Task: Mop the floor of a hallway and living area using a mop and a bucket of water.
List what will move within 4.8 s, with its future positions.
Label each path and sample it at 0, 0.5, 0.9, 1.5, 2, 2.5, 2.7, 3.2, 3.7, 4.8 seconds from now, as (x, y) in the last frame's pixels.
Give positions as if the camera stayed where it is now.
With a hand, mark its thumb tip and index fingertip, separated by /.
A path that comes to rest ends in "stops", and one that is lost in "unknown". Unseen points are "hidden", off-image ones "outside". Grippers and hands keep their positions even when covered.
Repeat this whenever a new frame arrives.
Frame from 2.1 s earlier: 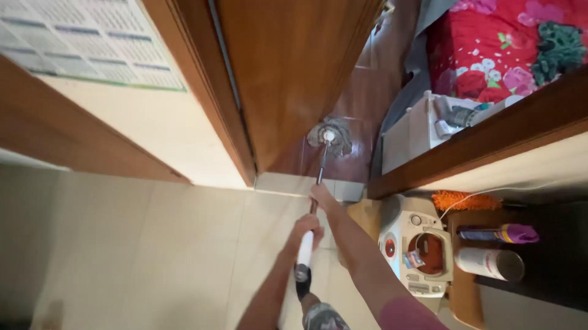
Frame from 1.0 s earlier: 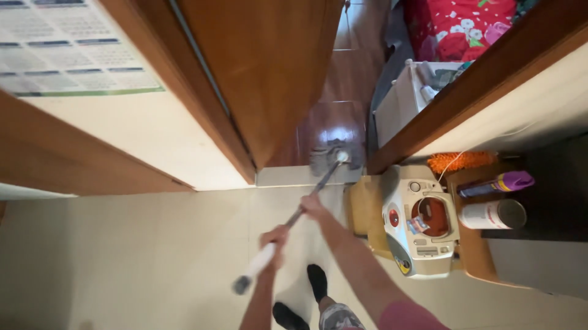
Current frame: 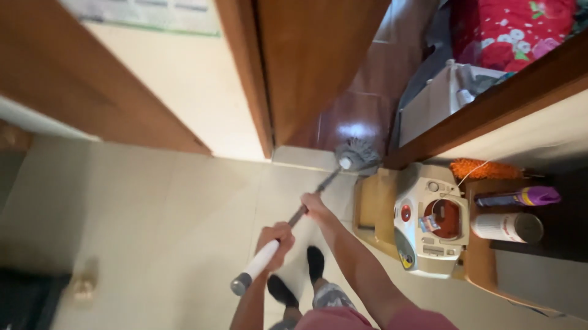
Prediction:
string mop with metal handle: (322, 188) (256, 203) (314, 203) (350, 161) (324, 123) (263, 147) (282, 138) (356, 111) (339, 112) (382, 168)
left hand: (294, 236)/(280, 240) (212, 261)/(199, 274) (268, 249)/(257, 258) (353, 175)/(336, 176) (314, 163)/(303, 166) (224, 193)/(220, 203) (250, 181)/(250, 187) (355, 132)/(349, 137) (328, 130)/(326, 136) (362, 215)/(358, 217)
right hand: (304, 199)/(308, 195) (238, 217)/(250, 206) (293, 211)/(303, 204) (349, 151)/(351, 152) (311, 140)/(311, 141) (251, 168)/(257, 157) (272, 156)/(274, 149) (345, 128)/(347, 126) (324, 127)/(327, 125) (360, 182)/(366, 180)

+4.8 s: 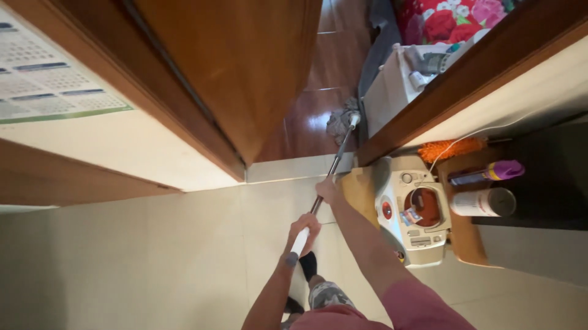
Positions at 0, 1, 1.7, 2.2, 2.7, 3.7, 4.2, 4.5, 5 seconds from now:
string mop with metal handle: (333, 170) (227, 170) (257, 159) (304, 169) (296, 172) (307, 196) (328, 187) (333, 192) (292, 190)
left hand: (317, 226)/(313, 229) (175, 236)/(170, 249) (221, 224)/(227, 224) (310, 223)/(302, 225) (306, 208)/(306, 204) (292, 244)/(293, 248) (320, 220)/(322, 220) (326, 231)/(322, 233) (266, 238)/(257, 243)
right hand: (318, 184)/(323, 182) (218, 189)/(221, 187) (251, 179)/(251, 176) (301, 189)/(302, 193) (292, 190)/(289, 191) (290, 210)/(286, 215) (312, 198)/(321, 191) (317, 205)/(330, 198) (276, 204)/(281, 201)

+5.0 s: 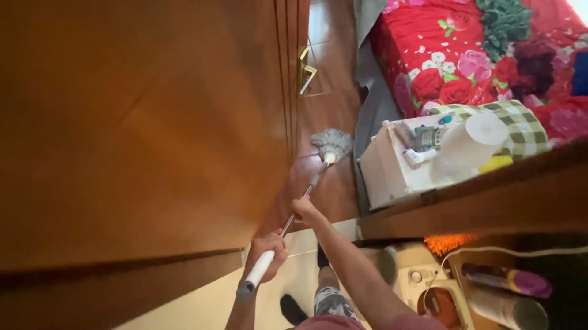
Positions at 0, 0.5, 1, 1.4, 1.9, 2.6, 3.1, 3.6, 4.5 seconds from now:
string mop with metal handle: (309, 191) (290, 159) (261, 156) (246, 193) (284, 206) (220, 220) (195, 311) outside outside
left hand: (286, 250)/(276, 255) (277, 218)/(266, 222) (246, 209)/(233, 220) (178, 285)/(179, 294) (264, 238)/(254, 241) (192, 305)/(187, 318) outside outside outside
right hand: (292, 204)/(297, 201) (292, 176)/(291, 180) (251, 175)/(253, 174) (230, 210)/(234, 204) (293, 186)/(293, 188) (223, 228)/(225, 225) (203, 275)/(204, 270) outside outside

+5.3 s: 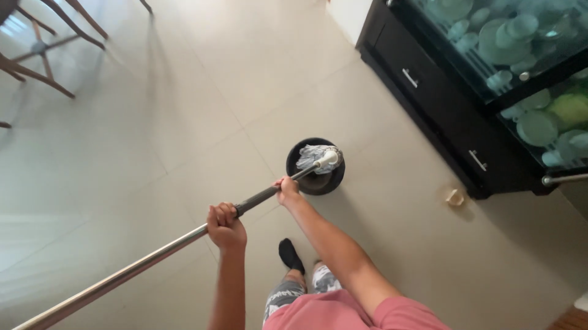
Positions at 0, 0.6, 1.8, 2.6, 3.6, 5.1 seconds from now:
string mop with metal handle: (257, 199) (242, 188) (249, 173) (253, 148) (264, 176) (306, 175)
left hand: (209, 207)/(218, 223) (242, 183)/(246, 186) (299, 168)/(302, 163) (295, 162)/(300, 164) (337, 162)/(333, 164) (326, 168)/(331, 158)
right hand: (280, 179)/(283, 179) (265, 172)/(265, 174) (322, 168)/(317, 169) (330, 165)/(321, 168) (333, 173)/(329, 171) (344, 163)/(334, 154)

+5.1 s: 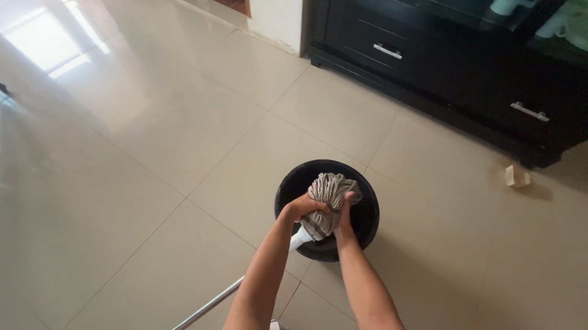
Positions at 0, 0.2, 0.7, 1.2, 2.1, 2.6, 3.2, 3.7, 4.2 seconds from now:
string mop with metal handle: (299, 238) (306, 241) (321, 232) (324, 231) (315, 247) (318, 250) (326, 237) (313, 239) (310, 240)
left hand: (329, 210)/(327, 191) (342, 219)/(323, 188) (337, 194)/(319, 186) (341, 199)/(322, 184) (347, 201)/(349, 195) (346, 204)/(348, 197) (339, 201)/(336, 195) (350, 218)/(348, 188) (344, 203)/(349, 192)
right hand: (353, 191)/(329, 184) (345, 193)/(328, 193) (331, 178)/(326, 181) (331, 177)/(334, 181) (377, 195)/(354, 189) (339, 193)/(340, 179) (339, 177)/(345, 177) (351, 178)/(353, 181) (380, 183)/(356, 171)

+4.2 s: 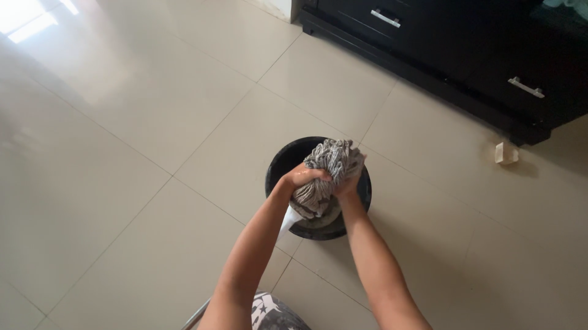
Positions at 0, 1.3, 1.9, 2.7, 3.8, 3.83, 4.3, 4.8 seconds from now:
string mop with metal handle: (293, 216) (303, 201) (296, 219) (294, 203) stops
left hand: (328, 179)/(333, 166) (318, 180)/(310, 179) (331, 187)/(330, 166) (324, 166)/(325, 161) (328, 157)/(330, 147) (328, 156)/(329, 145) (334, 170)/(331, 143) (329, 169)/(325, 156)
right hand: (366, 156)/(341, 144) (309, 144)/(319, 143) (342, 140)/(332, 138) (314, 138)/(319, 143) (356, 129)/(332, 129) (358, 138)/(330, 136) (334, 147)/(328, 140) (309, 146)/(314, 131)

